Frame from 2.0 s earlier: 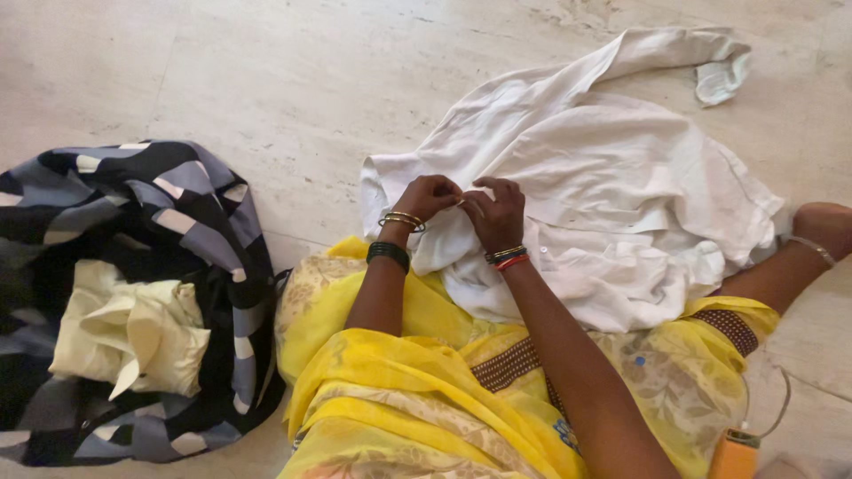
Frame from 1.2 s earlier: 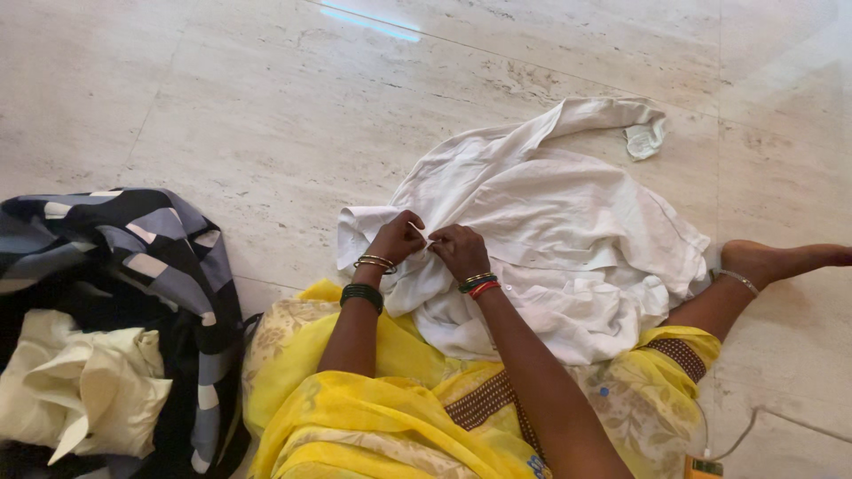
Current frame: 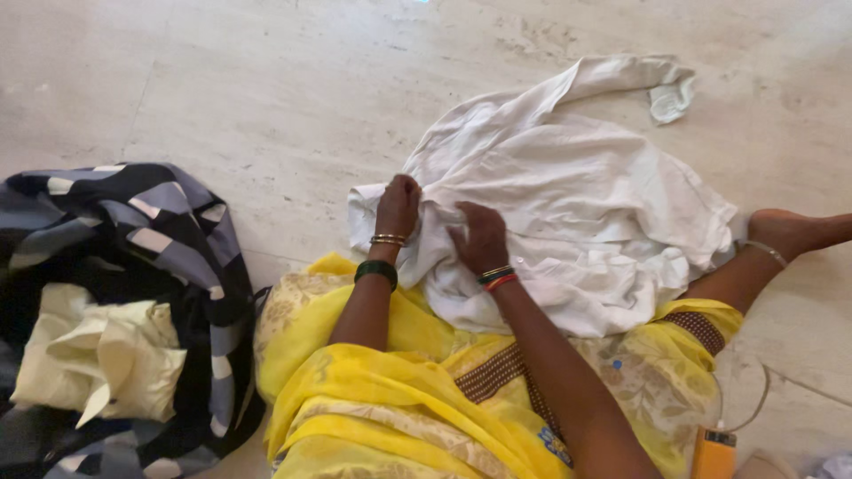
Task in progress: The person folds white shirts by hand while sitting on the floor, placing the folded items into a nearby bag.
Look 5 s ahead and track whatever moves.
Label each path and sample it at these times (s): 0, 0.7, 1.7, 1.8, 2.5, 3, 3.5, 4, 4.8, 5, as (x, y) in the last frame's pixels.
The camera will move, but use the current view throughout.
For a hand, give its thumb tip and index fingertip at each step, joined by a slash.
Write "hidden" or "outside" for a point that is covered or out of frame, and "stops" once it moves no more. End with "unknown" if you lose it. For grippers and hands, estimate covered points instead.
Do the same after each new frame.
white long-sleeved shirt: (559, 210) (549, 199) (545, 192) (545, 193) (541, 193) (528, 190) (523, 191) stops
left hand: (417, 187)/(412, 185) (334, 173)/(316, 162) (468, 243)/(463, 243) (469, 237)/(464, 234) (474, 224)/(467, 218) (470, 218)/(470, 212) (470, 218)/(467, 210) (465, 215)/(464, 210) (465, 210)/(465, 215) (469, 212)/(464, 221)
right hand: (449, 228)/(459, 206) (610, 247)/(630, 223) (527, 229)/(525, 218) (487, 222)/(485, 213) (476, 201)/(477, 197) (477, 209)/(479, 203) stops

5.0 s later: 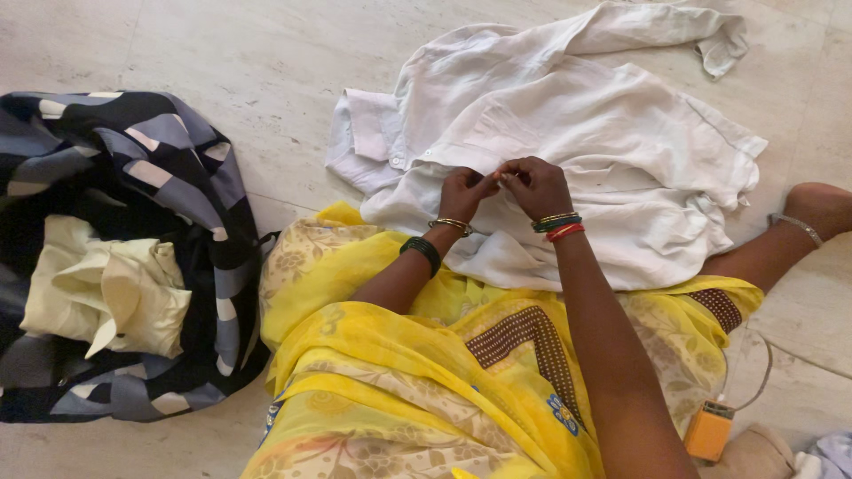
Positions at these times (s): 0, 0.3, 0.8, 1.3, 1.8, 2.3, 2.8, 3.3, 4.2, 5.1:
white long-sleeved shirt: (554, 156) (556, 156) (557, 154) (555, 157) (557, 155) (562, 155) (563, 156) (557, 155) (543, 175) (531, 171)
left hand: (495, 175)/(489, 184) (492, 175)/(480, 181) (492, 174)/(478, 182) (488, 171)/(479, 178) (487, 169)/(479, 160) (462, 160)/(434, 141) (516, 203)/(509, 191) (518, 190)/(509, 188) (510, 231)/(503, 228) (501, 239)/(499, 240)
right hand: (505, 176)/(506, 168) (505, 177)/(502, 167) (502, 177)/(503, 169) (502, 178)/(502, 170) (508, 170)/(508, 156) (568, 223)/(577, 207) (528, 191)/(528, 183) (527, 188)/(530, 184) (521, 233)/(527, 226) (509, 243)/(519, 236)

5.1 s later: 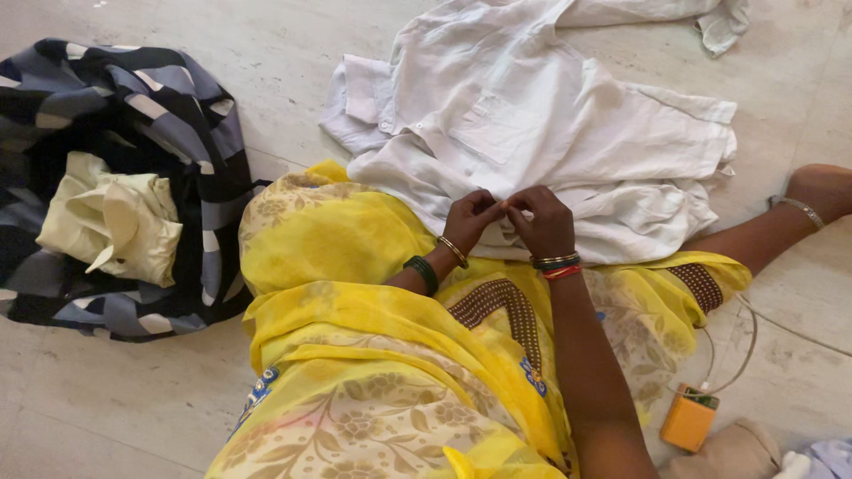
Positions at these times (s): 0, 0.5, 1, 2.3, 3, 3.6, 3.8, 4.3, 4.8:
white long-sleeved shirt: (532, 138) (532, 139) (542, 139) (502, 123) (495, 135) stops
left hand: (500, 206)/(499, 208) (498, 200)/(485, 179) (475, 152)/(467, 124) (500, 211)/(501, 192) (502, 238)/(495, 229) (494, 212)/(488, 202) (502, 211)/(503, 202) (508, 211)/(505, 200) (508, 202)/(505, 194)
right hand: (506, 206)/(517, 200) (515, 199)/(515, 199) (616, 214)/(662, 197) (528, 169)/(523, 153) (518, 191)/(522, 187) (509, 199)/(516, 194) (511, 203)/(517, 197) (516, 206)/(522, 201) (518, 205)/(524, 197)

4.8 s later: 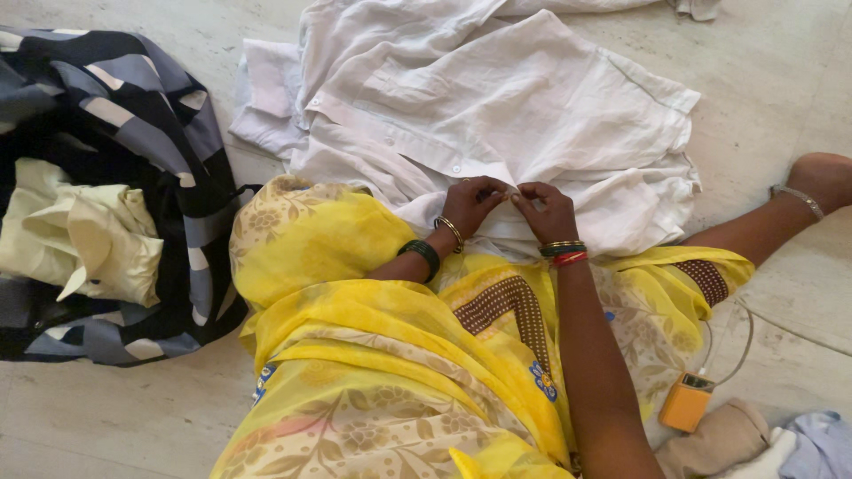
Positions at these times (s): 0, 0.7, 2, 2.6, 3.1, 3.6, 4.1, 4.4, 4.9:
left hand: (504, 195)/(501, 187) (500, 194)/(499, 187) (495, 186)/(486, 182) (486, 173)/(474, 158) (441, 106)/(422, 73) (476, 123)/(459, 81) (471, 130)/(454, 89) (495, 133)/(486, 90) (519, 165)/(523, 159)
right hand: (514, 197)/(520, 189) (512, 200)/(517, 189) (502, 192)/(511, 188) (555, 179)/(577, 161) (615, 233)/(643, 223) (591, 148)/(612, 113) (608, 96)/(609, 95) (571, 185)/(581, 175) (568, 164)/(570, 169)

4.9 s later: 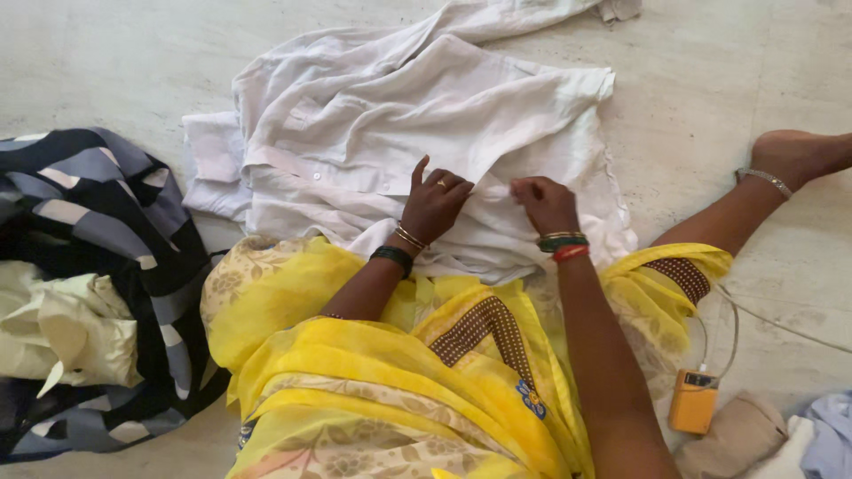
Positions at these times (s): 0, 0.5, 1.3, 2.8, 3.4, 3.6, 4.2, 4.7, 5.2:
left hand: (464, 192)/(466, 186) (454, 190)/(476, 180) (385, 113)/(363, 81) (467, 286)/(479, 255) (455, 213)/(457, 183) (454, 216)/(458, 178) (502, 188)/(499, 165) (502, 175)/(498, 169) (507, 183)/(501, 172)
right hand: (513, 184)/(518, 187) (577, 125)/(586, 112) (619, 112)/(666, 90) (557, 149)/(553, 144) (576, 198)/(572, 193) (596, 222)/(589, 215) (514, 200)/(517, 191) (516, 190)/(524, 186) (522, 196)/(526, 184)

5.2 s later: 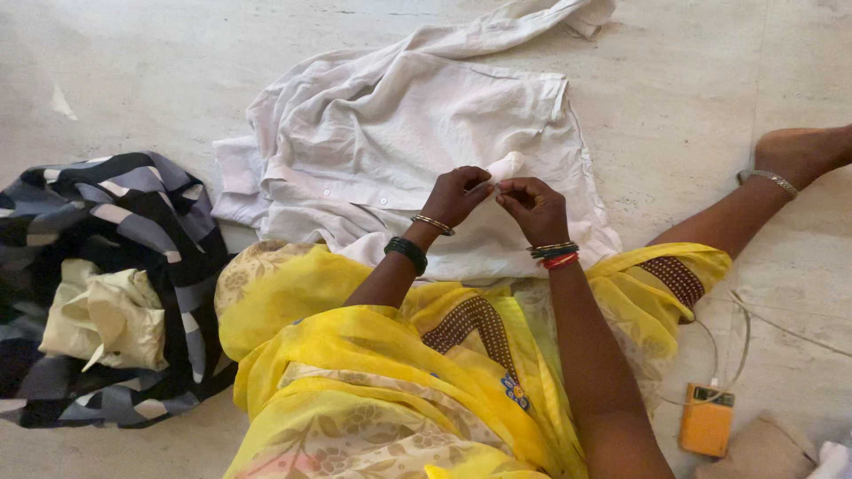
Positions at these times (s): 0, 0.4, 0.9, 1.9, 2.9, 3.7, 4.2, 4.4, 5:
white long-sleeved shirt: (421, 173) (423, 173) (418, 175) (413, 181) (392, 189) (391, 187) (435, 171) (435, 171) (465, 154)
left hand: (490, 188)/(486, 179) (490, 189)/(486, 180) (490, 193)/(485, 181) (490, 197)/(489, 192) (485, 195)/(481, 188) (488, 191)/(491, 185) (433, 179)/(418, 145) (394, 223)/(378, 169) (348, 188)/(343, 182)
right hand: (502, 199)/(506, 187) (501, 199)/(502, 189) (499, 197)/(501, 188) (492, 204)/(493, 186) (487, 198)/(491, 188) (489, 202)/(492, 193) (598, 184)/(622, 171) (561, 248)/(589, 215) (643, 259)/(649, 251)

